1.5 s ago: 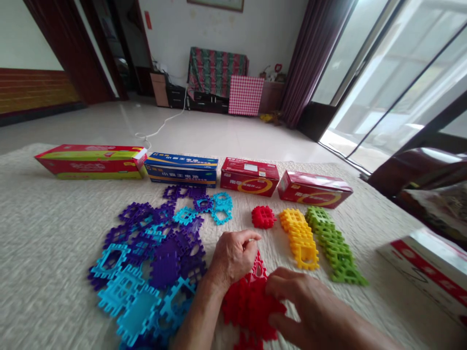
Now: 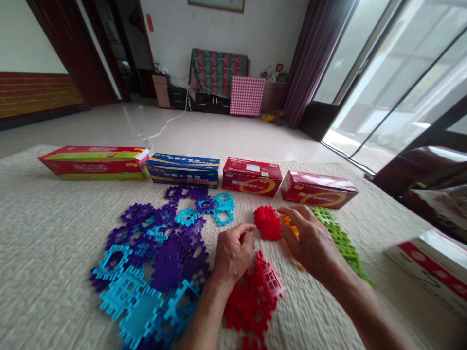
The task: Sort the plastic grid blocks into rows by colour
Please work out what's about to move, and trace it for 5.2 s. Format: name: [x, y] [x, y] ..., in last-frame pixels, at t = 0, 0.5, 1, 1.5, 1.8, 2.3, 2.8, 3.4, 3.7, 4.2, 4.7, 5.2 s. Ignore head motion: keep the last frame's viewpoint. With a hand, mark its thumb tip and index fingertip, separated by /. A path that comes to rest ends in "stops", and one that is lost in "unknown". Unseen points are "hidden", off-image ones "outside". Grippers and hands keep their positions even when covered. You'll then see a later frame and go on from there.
red window-grid square block: [269, 282] [269, 282] [276, 288] [273, 233] [272, 235] [270, 235] [270, 235] [270, 235] [270, 235] hidden hidden hidden
solid red square block: [242, 308] [242, 308] [242, 308] [242, 308] [242, 308] [242, 308] [242, 308] [244, 314] [253, 311] [273, 239] stops
left hand: [249, 233]/[257, 229] [249, 231]/[256, 226] [250, 231]/[256, 227] [249, 231]/[257, 228] [249, 230]/[256, 227] [241, 221]/[245, 217] [240, 221]/[244, 217] [234, 218]/[236, 213] [234, 218]/[237, 213] [236, 219]/[238, 213] [236, 219]/[239, 214] [232, 217]/[234, 212]
right hand: [285, 223]/[275, 212] [297, 321]/[263, 276] [289, 296]/[268, 269] [280, 243]/[269, 224] [279, 248]/[269, 231] [268, 303]/[256, 296] [287, 309]/[268, 298] [255, 324]/[240, 303] [270, 304]/[264, 308] [281, 237]/[276, 238] [283, 239]/[274, 229] [257, 309]/[235, 305]

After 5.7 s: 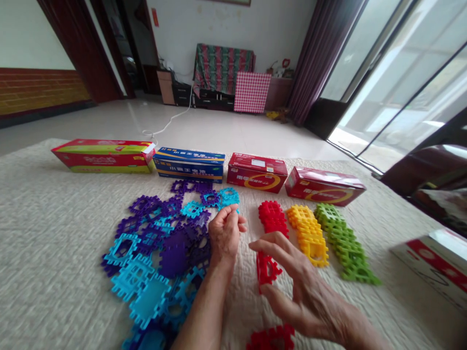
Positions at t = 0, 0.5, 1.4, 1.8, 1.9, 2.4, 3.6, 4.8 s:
red square block with rounded hole: [261, 271] [254, 280] [281, 239] [280, 245] [280, 241] stops
red square frame block: [264, 343] [264, 343] [264, 343] [264, 343] [264, 343] [264, 343] outside [293, 267]
red triangle block: [271, 269] [271, 269] [271, 269] [271, 269] [271, 269] [257, 282] stops
left hand: [238, 210]/[238, 206] [237, 211]/[239, 206] [239, 211]/[240, 207] [239, 211]/[240, 207] [239, 211]/[240, 207] [245, 215]/[247, 211] stops
right hand: [271, 286]/[251, 251] [273, 299]/[254, 277] [283, 249]/[275, 227] [285, 256]/[275, 247] [283, 271]/[272, 265] [280, 306]/[262, 294] outside [300, 282]/[285, 258]

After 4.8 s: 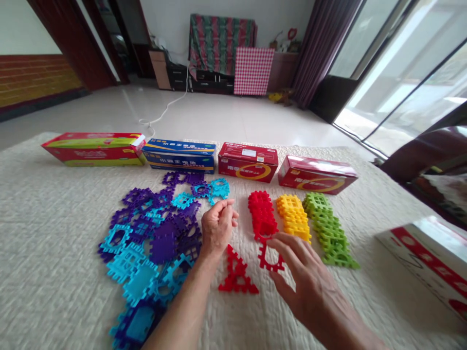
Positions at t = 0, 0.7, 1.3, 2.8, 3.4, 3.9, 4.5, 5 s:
red square frame block: [272, 254] [266, 236] stops
left hand: [231, 205]/[234, 202] [235, 210]/[241, 205] [247, 222]/[258, 211] [249, 222]/[262, 214] [249, 222]/[261, 215] [238, 213]/[247, 207] stops
right hand: [279, 266]/[266, 246] [268, 245]/[271, 227] [267, 244]/[275, 222] [268, 243]/[271, 221] [270, 243]/[270, 223] [256, 274]/[244, 260] [237, 289]/[230, 266] [236, 286]/[230, 265]

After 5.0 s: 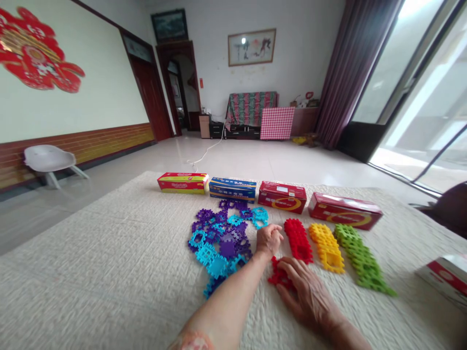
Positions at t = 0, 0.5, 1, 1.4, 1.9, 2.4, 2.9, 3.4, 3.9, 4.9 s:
red triangle block: [277, 266] [277, 266] [277, 266] [277, 266] [277, 266] [277, 266] [255, 248] [253, 249] [257, 249] [262, 254]
red triangle block: [279, 279] [279, 279] [279, 279] [279, 279] [279, 279] [279, 279] [259, 253] [259, 253] [263, 255] [293, 256]
light blue window-grid square block: [206, 254] [206, 254] [204, 259] [204, 260] [203, 262] hidden hidden hidden [200, 264] [200, 264]
light blue square frame block: [239, 265] [239, 265] [246, 275] [247, 279] [246, 284] stops
solid purple square block: [228, 247] [228, 247] [232, 248] [233, 248] [231, 247] [234, 249] [234, 251] stops
left hand: [275, 233]/[283, 230] [214, 209]/[219, 204] [210, 220]/[211, 216] [213, 223]/[215, 218] [215, 227]/[218, 222] [223, 233]/[223, 225] [220, 231]/[221, 225] [219, 230]/[221, 225] [251, 247]/[255, 236] [256, 254]/[261, 252]
right hand: [281, 284]/[276, 267] [281, 284]/[276, 265] [281, 283]/[276, 265] [281, 281]/[275, 267] [283, 282]/[277, 269] [281, 282]/[275, 267] [255, 249]/[256, 240] [257, 252]/[253, 242] [267, 249]/[261, 243] [289, 260]/[282, 250]

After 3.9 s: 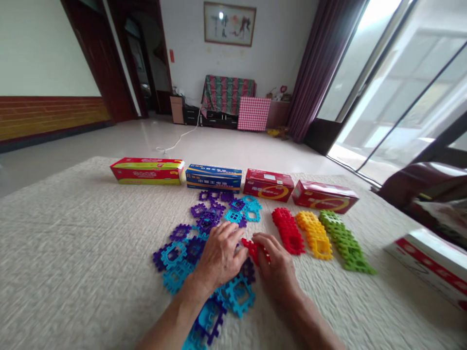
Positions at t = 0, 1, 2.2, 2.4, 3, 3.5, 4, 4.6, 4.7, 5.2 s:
red triangle block: [249, 246] [254, 252] [264, 255] [288, 249] [293, 255] [303, 259] stops
red triangle block: [258, 254] [291, 251] [301, 254] hidden hidden hidden hidden hidden hidden hidden
left hand: [242, 245]/[246, 231] [247, 252]/[252, 249] [248, 254]/[254, 252] [248, 255]/[253, 256] [249, 255]/[253, 256] [246, 254]/[252, 256] [246, 232]/[251, 229] outside/[223, 298] [213, 334]/[221, 285] [227, 256]/[231, 235]
right hand: [261, 245]/[253, 239] [285, 256]/[277, 246] [278, 259]/[269, 254] [299, 250]/[289, 245] [302, 250]/[292, 243] [268, 269]/[256, 265] [266, 269]/[258, 272] [257, 270]/[251, 260] [249, 267]/[246, 254] [251, 248]/[246, 238]

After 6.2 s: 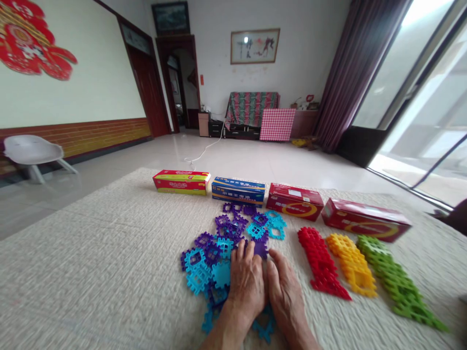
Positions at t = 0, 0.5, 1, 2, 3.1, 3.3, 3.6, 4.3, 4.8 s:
solid light blue square block: [222, 273] [220, 276] [206, 275] stops
light blue open square block: [277, 232] [277, 232] [277, 232] [277, 232] [274, 242] [275, 240] [265, 243] hidden hidden
left hand: [259, 265]/[263, 263] [279, 286]/[275, 267] [270, 289]/[272, 272] [253, 260]/[257, 256] [244, 252]/[252, 250] [246, 251]/[253, 247] [249, 252]/[252, 241] [251, 257]/[258, 251] [250, 253]/[251, 255]
right hand: [270, 263]/[266, 251] [298, 260]/[288, 252] [295, 258]/[286, 252] [284, 258]/[280, 250] [267, 234]/[266, 229] [272, 234]/[274, 226] [269, 234]/[270, 226] [272, 234]/[267, 230] [256, 226]/[251, 224]

